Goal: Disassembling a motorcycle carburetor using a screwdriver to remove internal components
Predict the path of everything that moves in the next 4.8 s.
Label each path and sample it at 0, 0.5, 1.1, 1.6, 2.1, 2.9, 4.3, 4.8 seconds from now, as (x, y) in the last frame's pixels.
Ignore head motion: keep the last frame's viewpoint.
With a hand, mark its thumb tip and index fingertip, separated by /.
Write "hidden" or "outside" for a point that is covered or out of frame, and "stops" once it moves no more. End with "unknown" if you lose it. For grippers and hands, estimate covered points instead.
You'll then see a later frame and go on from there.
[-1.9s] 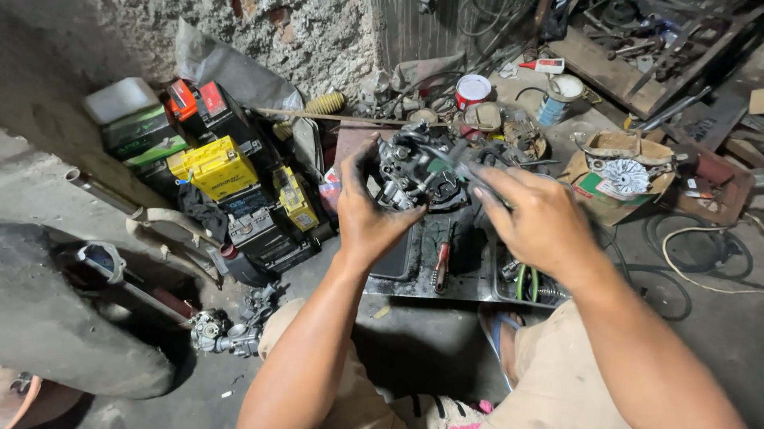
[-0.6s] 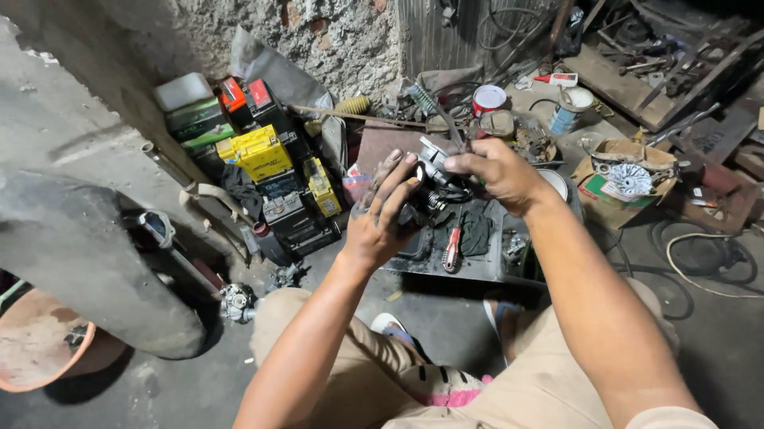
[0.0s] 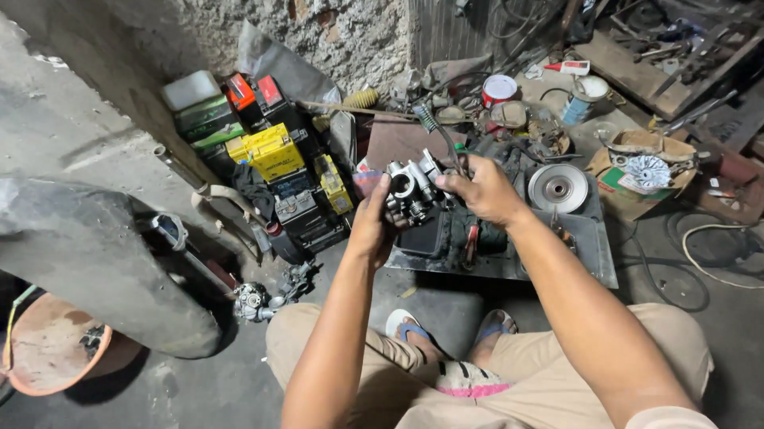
silver motorcycle carburetor: (413, 191) (409, 187) (405, 181) (403, 180) (408, 187) (408, 194) (394, 194) (405, 193)
gray-green toothbrush: (446, 141) (453, 198) (473, 231) (482, 193) (440, 199) (459, 194) (456, 196) (448, 182)
left hand: (389, 175)/(403, 180) (387, 178)/(404, 185) (384, 182)/(395, 190) (376, 180)/(384, 187) (383, 192)/(380, 199) (383, 192)/(388, 197) (427, 204)/(372, 191) (433, 215)/(375, 188)
right hand: (427, 181)/(443, 185) (460, 209)/(461, 199) (456, 253)/(462, 254) (497, 211)/(489, 211) (457, 214)/(457, 206) (472, 210)/(478, 203) (473, 214)/(475, 207) (467, 198)/(465, 189)

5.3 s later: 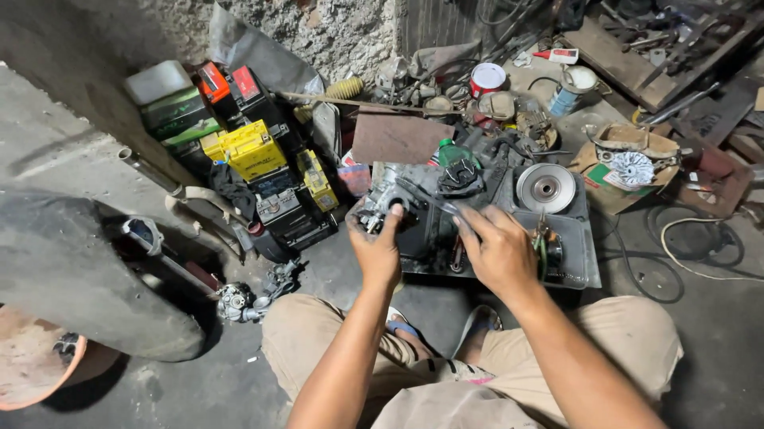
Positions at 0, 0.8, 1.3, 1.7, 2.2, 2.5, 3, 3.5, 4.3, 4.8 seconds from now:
silver motorcycle carburetor: (389, 205) (381, 205) (381, 196) (381, 190) (379, 188) (387, 188) (407, 204) (402, 211) (408, 199) (398, 188)
gray-green toothbrush: (442, 205) (431, 202) (438, 202) (430, 201) (448, 197) (441, 197) (473, 195) (469, 205) (452, 216) (452, 211)
left hand: (403, 207)/(369, 201) (380, 202)/(376, 210) (381, 197)/(370, 196) (377, 193)/(366, 193) (389, 203)/(348, 184) (407, 203)/(353, 176) (404, 199)/(390, 192) (421, 212)/(388, 196) (436, 231)/(387, 181) (430, 222)/(380, 171)
right hand: (461, 221)/(457, 210) (445, 221)/(444, 210) (449, 220)/(446, 211) (440, 217)/(438, 206) (462, 215)/(463, 205) (457, 216)/(456, 205) (486, 211)/(489, 200) (492, 214)/(498, 209) (466, 239)/(471, 227) (473, 241)/(475, 231)

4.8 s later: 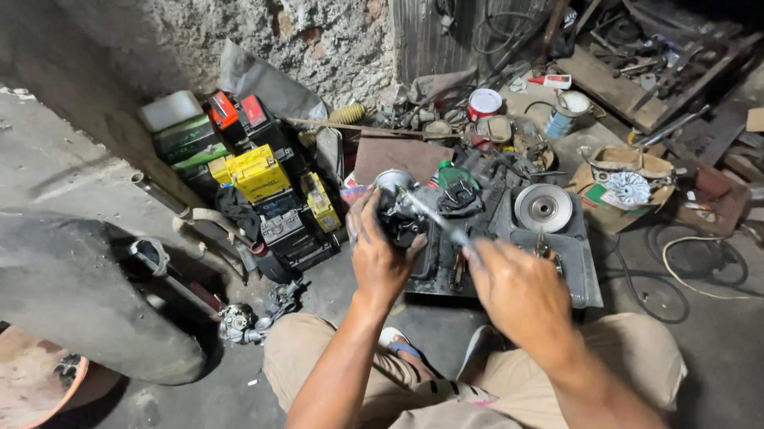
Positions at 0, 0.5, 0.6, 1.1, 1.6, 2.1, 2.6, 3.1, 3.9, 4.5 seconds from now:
silver motorcycle carburetor: (398, 207) (400, 207) (401, 206) (386, 201) (398, 205) (399, 206) (400, 204) (408, 213) (418, 215) (429, 217)
gray-green toothbrush: (450, 229) (459, 230) (451, 224) (453, 229) (455, 228) (453, 225) (459, 218) (474, 216) (462, 216) (470, 213)
left hand: (429, 240)/(380, 192) (429, 234)/(363, 194) (436, 233)/(368, 192) (412, 231)/(350, 194) (422, 235)/(366, 193) (427, 234)/(369, 197) (425, 235)/(372, 192) (429, 251)/(383, 196) (433, 255)/(392, 194) (437, 257)/(406, 190)
right hand: (470, 257)/(472, 249) (476, 247)/(465, 249) (464, 242)/(455, 243) (469, 243)/(459, 240) (474, 241)/(475, 234) (467, 246)/(471, 238) (472, 239)/(481, 224) (495, 236)/(503, 225) (487, 227)/(492, 211) (488, 224)/(488, 213)

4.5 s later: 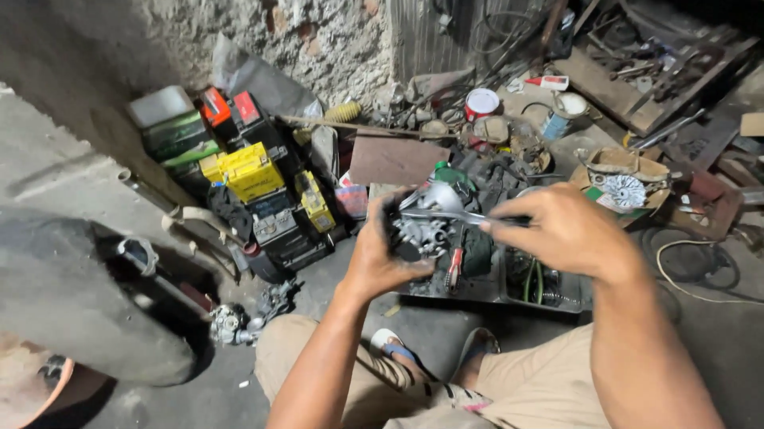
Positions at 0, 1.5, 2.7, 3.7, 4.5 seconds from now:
silver motorcycle carburetor: (426, 222) (404, 208) (408, 232) (412, 217) (391, 154)
gray-green toothbrush: (468, 218) (470, 218) (468, 234) (485, 231) (461, 166)
left hand: (434, 262)/(403, 193) (415, 229)/(388, 206) (412, 264)/(428, 269) (430, 251)/(388, 202) (419, 175)/(363, 153)
right hand: (487, 229)/(487, 218) (487, 241)/(496, 229) (485, 255)/(491, 242) (502, 260)/(507, 248) (474, 178)/(477, 169)

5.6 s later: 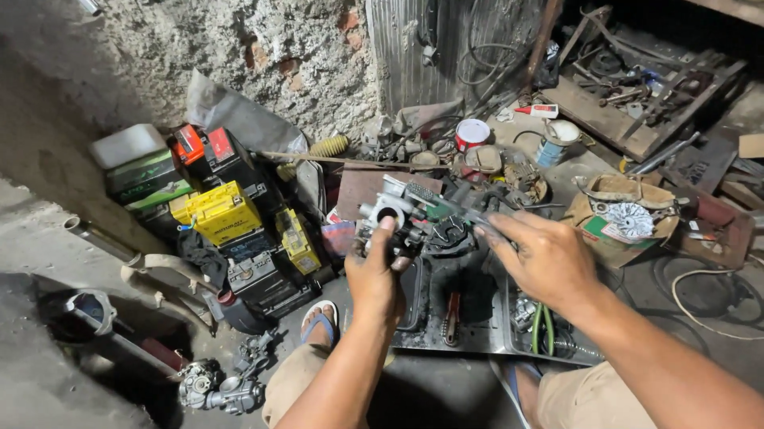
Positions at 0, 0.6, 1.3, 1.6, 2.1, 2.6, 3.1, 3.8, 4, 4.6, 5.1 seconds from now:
silver motorcycle carburetor: (392, 219) (398, 219) (390, 215) (401, 219) (390, 216) (360, 207) (368, 218) (363, 217) (361, 216) (383, 224) (392, 223)
gray-green toothbrush: (468, 214) (476, 220) (478, 222) (474, 222) (470, 223) (482, 207) (434, 298) (444, 260) (454, 220) (450, 206) (446, 214)
left hand: (391, 216)/(386, 228) (396, 210)/(388, 224) (389, 205)/(382, 219) (407, 217)/(388, 228) (392, 206)/(388, 218) (339, 205)/(355, 212) (331, 199)/(373, 203) (324, 205)/(370, 209) (322, 213)/(368, 219) (342, 218)/(390, 223) (347, 215)/(402, 224)
right hand: (488, 235)/(486, 223) (501, 240)/(498, 227) (505, 241)/(499, 231) (493, 242)/(490, 230) (487, 242)/(486, 230) (495, 228)/(495, 220) (451, 306)/(457, 304) (457, 282)/(453, 271) (455, 229)/(458, 227) (459, 213)/(470, 211) (447, 225)/(460, 218)

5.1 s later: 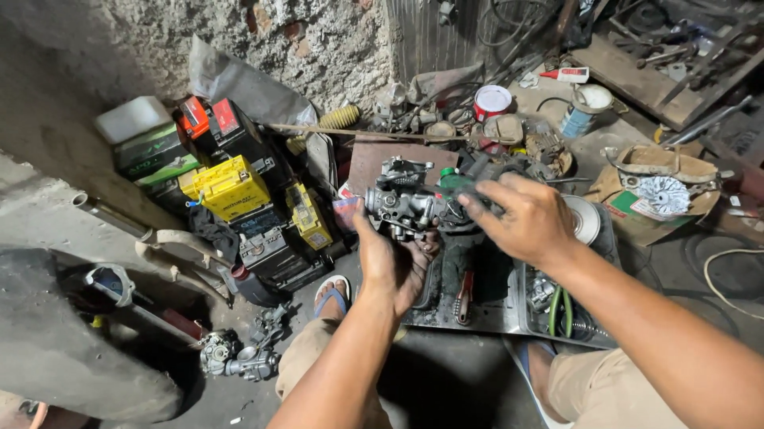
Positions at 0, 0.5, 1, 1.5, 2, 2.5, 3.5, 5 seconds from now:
gray-green toothbrush: (460, 191) (472, 181) (466, 182) (469, 195) (451, 193) (462, 199) stops
right hand: (460, 203)/(475, 196) (482, 193)/(494, 183) (473, 190)/(483, 187) (481, 204)/(491, 201) (473, 206)/(474, 198) (473, 206)/(479, 203) stops

